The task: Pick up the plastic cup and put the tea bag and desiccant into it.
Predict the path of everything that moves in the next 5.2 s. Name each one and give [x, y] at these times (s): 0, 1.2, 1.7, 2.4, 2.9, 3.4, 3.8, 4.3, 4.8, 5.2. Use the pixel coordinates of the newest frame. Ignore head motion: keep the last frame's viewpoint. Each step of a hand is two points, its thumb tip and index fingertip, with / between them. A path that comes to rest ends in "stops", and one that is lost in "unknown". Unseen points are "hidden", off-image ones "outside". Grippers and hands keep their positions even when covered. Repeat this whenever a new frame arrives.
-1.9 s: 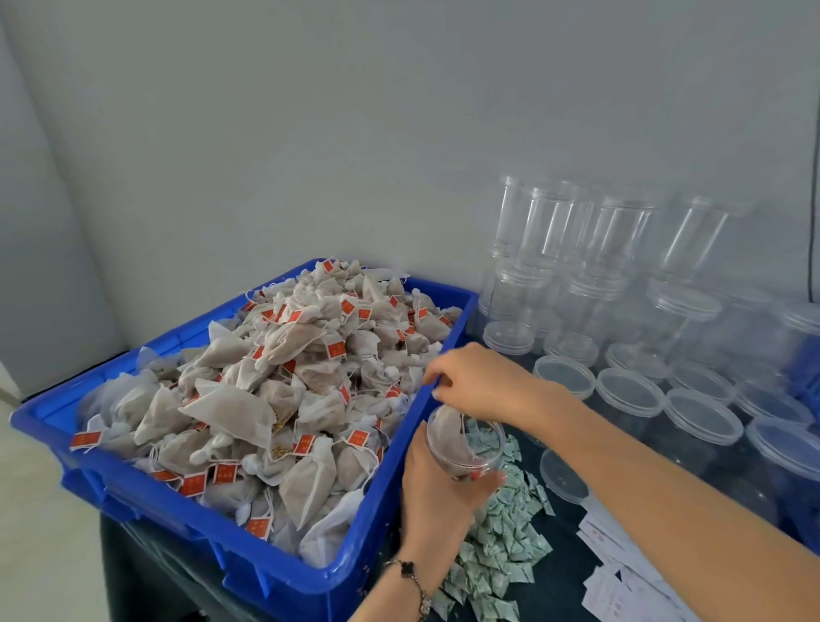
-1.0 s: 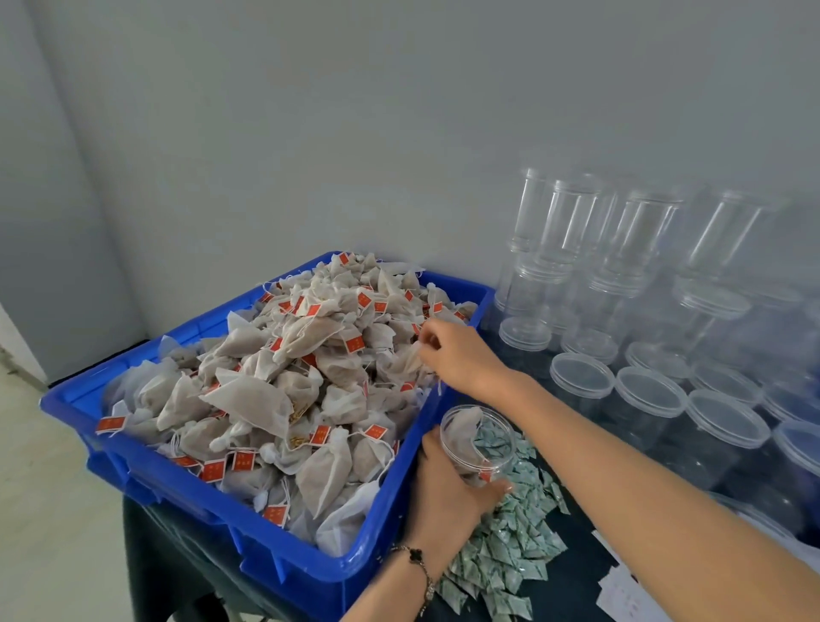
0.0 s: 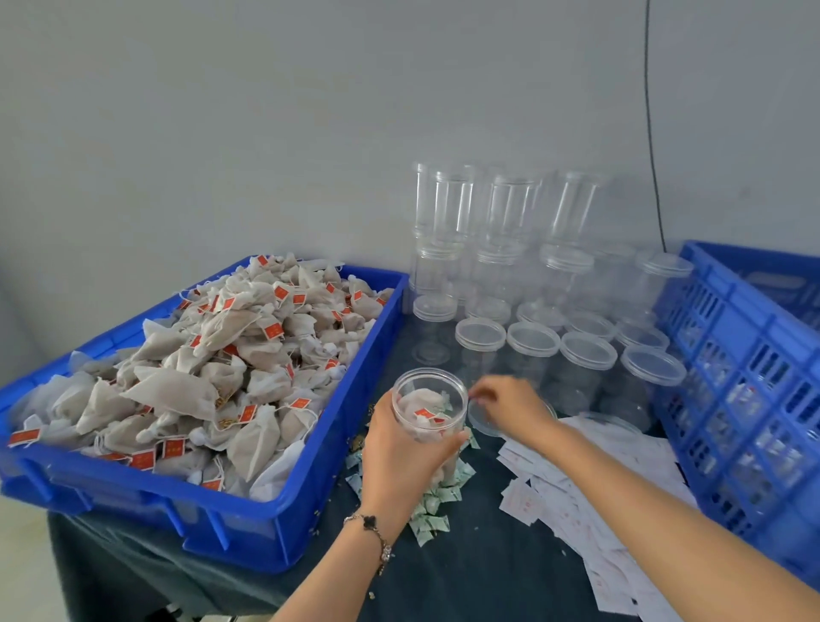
clear plastic cup: [429, 413] [504, 460] [503, 464] [499, 465] [505, 466] [503, 467] [502, 466] [560, 419] outside outside
white tea bag with red tag: [425, 409] [503, 458] [500, 461] [498, 463] [503, 465] [495, 468] [497, 466] [552, 417] outside outside
white paper label with red print: hidden hidden hidden [546, 496] [554, 465] [513, 456] [515, 460] [572, 413] outside outside
left hand: [470, 437]/[414, 393] [548, 489]/[494, 434] [541, 499]/[484, 444] [537, 510]/[490, 458] [542, 505]/[488, 450] [542, 507]/[490, 451] [540, 507]/[489, 453] [601, 457]/[550, 388] outside outside
right hand: [484, 405]/[466, 401] [563, 471]/[547, 456] [535, 517]/[527, 494] [553, 519]/[556, 514] [570, 458]/[561, 456] [537, 453]/[512, 425] [540, 465]/[520, 454] [620, 426]/[591, 420] outside outside

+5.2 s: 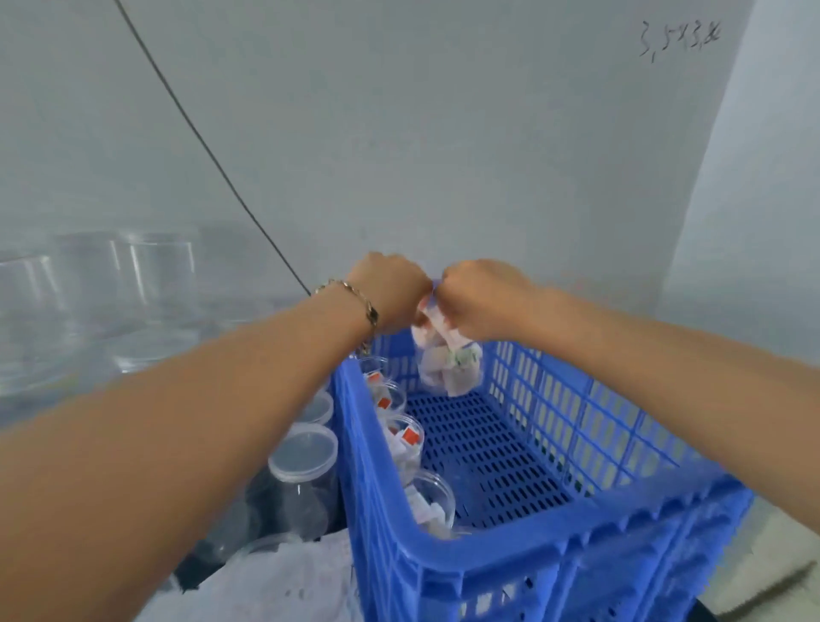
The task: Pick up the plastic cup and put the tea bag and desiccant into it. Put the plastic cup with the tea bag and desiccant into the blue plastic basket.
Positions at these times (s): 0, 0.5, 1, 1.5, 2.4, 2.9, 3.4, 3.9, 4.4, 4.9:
clear plastic cup: [447, 349] [430, 402] [414, 405] [404, 380] hidden hidden hidden hidden hidden hidden
clear plastic cup: [160, 282] [160, 282] [160, 282] [160, 282] [159, 269] [132, 271] outside outside outside outside
clear plastic lid: [159, 237] [159, 237] [159, 237] [159, 237] [156, 234] [126, 227] outside outside outside outside
white tea bag with red tag: [439, 346] [423, 395] [409, 396] [401, 379] hidden hidden hidden hidden hidden hidden
white paper label with red print: [447, 330] [434, 386] [422, 401] [403, 371] hidden hidden hidden hidden hidden hidden
left hand: [432, 319]/[418, 311] [425, 373]/[421, 351] [423, 388]/[399, 382] [402, 306]/[392, 306] [181, 307]/[120, 291] [151, 304]/[64, 277] outside outside outside outside
right hand: [437, 314]/[449, 311] [437, 380]/[420, 374] [420, 400]/[426, 397] [415, 354]/[409, 337] [190, 306]/[198, 293] [156, 301]/[179, 256] outside outside outside outside

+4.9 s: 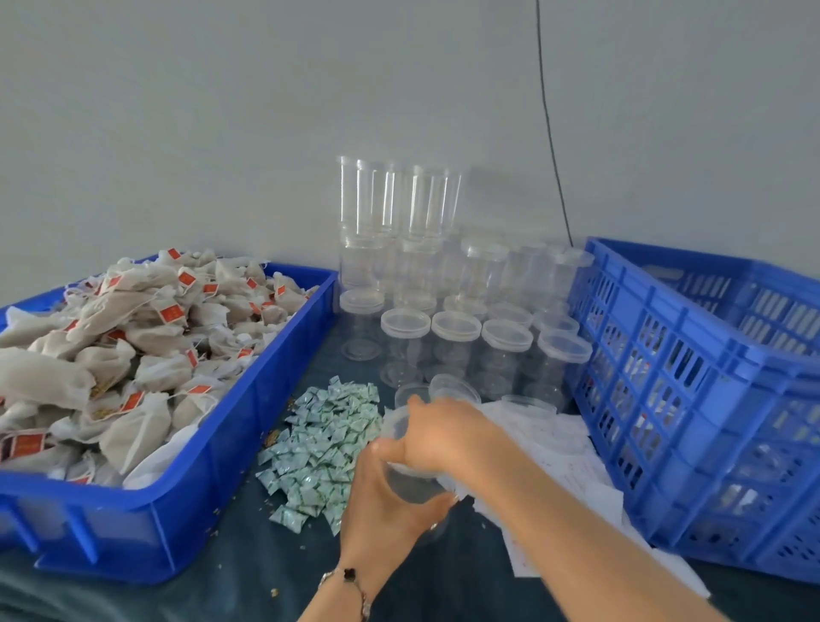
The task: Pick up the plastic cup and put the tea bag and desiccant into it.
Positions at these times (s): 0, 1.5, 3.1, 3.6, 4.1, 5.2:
clear plastic cup: [419, 490] [423, 488] [299, 348] [306, 373] [311, 393] [323, 386]
white tea bag with red tag: [110, 313] [110, 313] [110, 313] [114, 309] [217, 288] [311, 397]
left hand: [457, 505]/[413, 449] [459, 512]/[402, 451] [328, 341]/[279, 346] unknown
right hand: [376, 444]/[412, 408] [439, 430]/[379, 411] [290, 269]/[284, 276] [148, 297]/[160, 288] [255, 255]/[253, 258] [274, 305]/[263, 304]

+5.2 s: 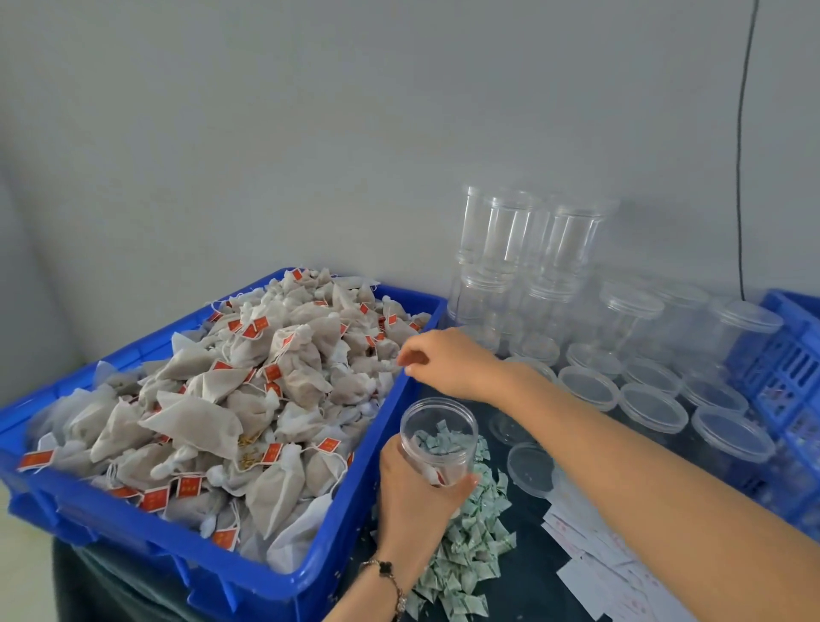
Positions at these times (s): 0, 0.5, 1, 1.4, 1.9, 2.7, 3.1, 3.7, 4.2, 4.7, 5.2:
clear plastic cup: [439, 445] [425, 454] [460, 460] [437, 475] [441, 500] [430, 487] [432, 502] [577, 541] [582, 597] stops
white tea bag with red tag: [439, 475] [427, 475] [457, 488] [436, 501] [434, 514] [427, 507] [426, 520] [578, 569] outside stops
white tea bag with red tag: hidden [358, 382] [480, 453] [445, 494] [451, 520] [441, 501] [439, 518] [587, 563] outside stops
white paper label with red print: hidden hidden hidden hidden hidden hidden hidden hidden outside [690, 564] [598, 585]
small green desiccant packet: hidden hidden hidden hidden hidden hidden [486, 477] [624, 493] [563, 590] [558, 586] hidden
left hand: [483, 479]/[417, 432] [468, 476]/[409, 421] [505, 486]/[449, 446] [486, 506]/[417, 456] [476, 553]/[413, 468] [470, 533]/[403, 466] [473, 552]/[400, 472] outside/[554, 529] outside/[551, 564] outside/[543, 559] outside/[551, 563]
right hand: [405, 364]/[391, 359] [372, 373]/[368, 368] [473, 418]/[461, 407] [526, 485]/[509, 479] [482, 542]/[478, 520] [396, 396]/[387, 389] [486, 481]/[479, 475] [629, 510]/[621, 504] outside/[642, 570] [694, 538]/[690, 523] [592, 539]/[597, 518]

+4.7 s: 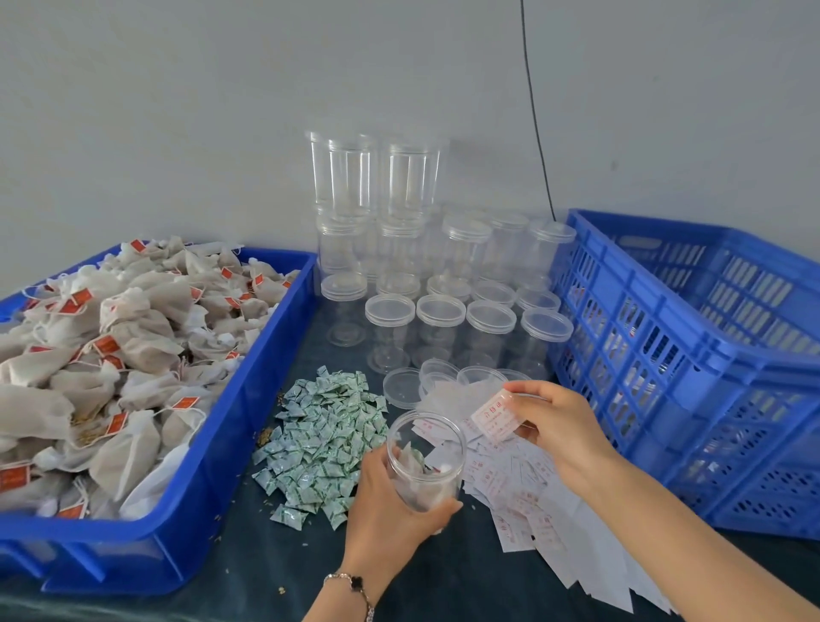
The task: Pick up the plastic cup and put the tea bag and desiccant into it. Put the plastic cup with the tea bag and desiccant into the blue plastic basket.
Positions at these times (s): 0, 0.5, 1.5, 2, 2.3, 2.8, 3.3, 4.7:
clear plastic cup: [425, 464] [425, 463] [750, 181] [756, 270] [702, 317] [660, 343] [660, 315] hidden
clear plastic cup: [461, 258] [461, 258] [461, 258] [461, 258] [461, 258] [461, 258] [461, 258] [472, 230]
clear plastic lid: [468, 228] [468, 228] [468, 228] [468, 228] [468, 228] [468, 228] [468, 228] [480, 206]
white tea bag with red tag: [424, 490] [423, 489] [764, 223] [766, 287] [704, 328] [660, 351] [658, 330] hidden
white tea bag with red tag: [434, 486] [430, 483] [754, 205] [763, 271] [702, 319] [662, 343] [663, 320] hidden
white paper label with red print: [496, 415] [429, 448] [681, 179] [717, 283] [677, 321] hidden hidden hidden
left hand: [463, 502]/[401, 448] [467, 505]/[404, 448] [772, 254]/[672, 96] [726, 246]/[718, 243] [679, 289]/[674, 287] [660, 322]/[648, 319] [671, 250]/[666, 258] [476, 215]/[471, 200]
right hand: [498, 397]/[495, 387] [425, 417]/[424, 399] [751, 188]/[758, 178] [734, 236]/[750, 239] [700, 300]/[707, 300] [678, 330]/[669, 328] [685, 276]/[673, 280] [505, 194]/[505, 191]

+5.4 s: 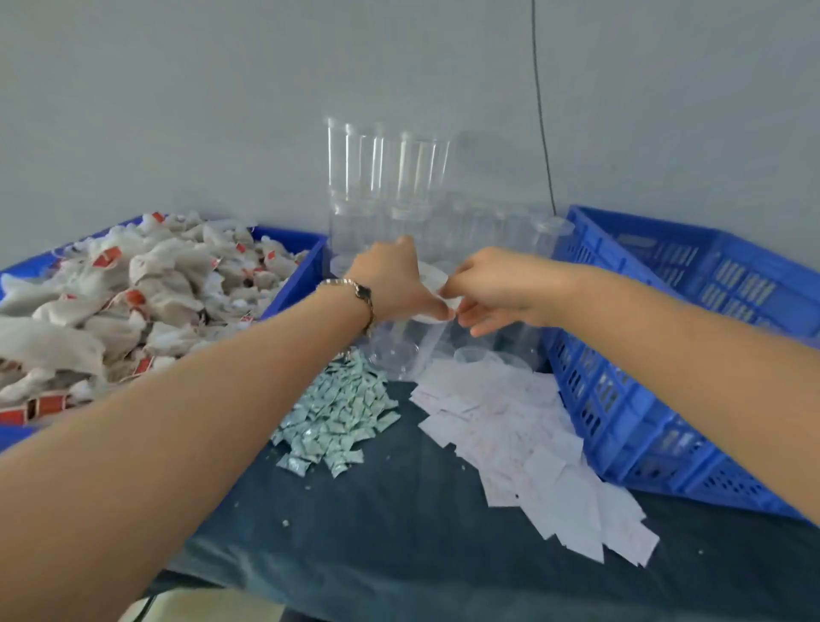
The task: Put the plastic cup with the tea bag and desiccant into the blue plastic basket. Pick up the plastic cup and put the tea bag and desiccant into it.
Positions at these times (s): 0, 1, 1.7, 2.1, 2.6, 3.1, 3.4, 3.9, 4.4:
clear plastic cup: [410, 331] [399, 434] [398, 434] [396, 434] [399, 435] [398, 433] [399, 424] [353, 338] [326, 341]
clear plastic lid: [427, 290] [399, 387] [398, 389] [397, 389] [395, 392] [397, 388] [462, 282] [437, 344] hidden
left hand: [452, 316]/[408, 262] [431, 426]/[385, 364] [427, 427]/[395, 378] [425, 428]/[397, 376] [427, 428]/[401, 382] [428, 431]/[400, 380] [428, 429]/[391, 375] [387, 325]/[332, 298] [351, 341]/[323, 309]
right hand: [441, 302]/[448, 304] [377, 418]/[395, 375] [403, 413]/[361, 387] [376, 415]/[366, 377] [366, 405]/[353, 391] [396, 412]/[363, 373] [448, 320]/[474, 270] [436, 327]/[457, 289] [256, 288]/[249, 291]

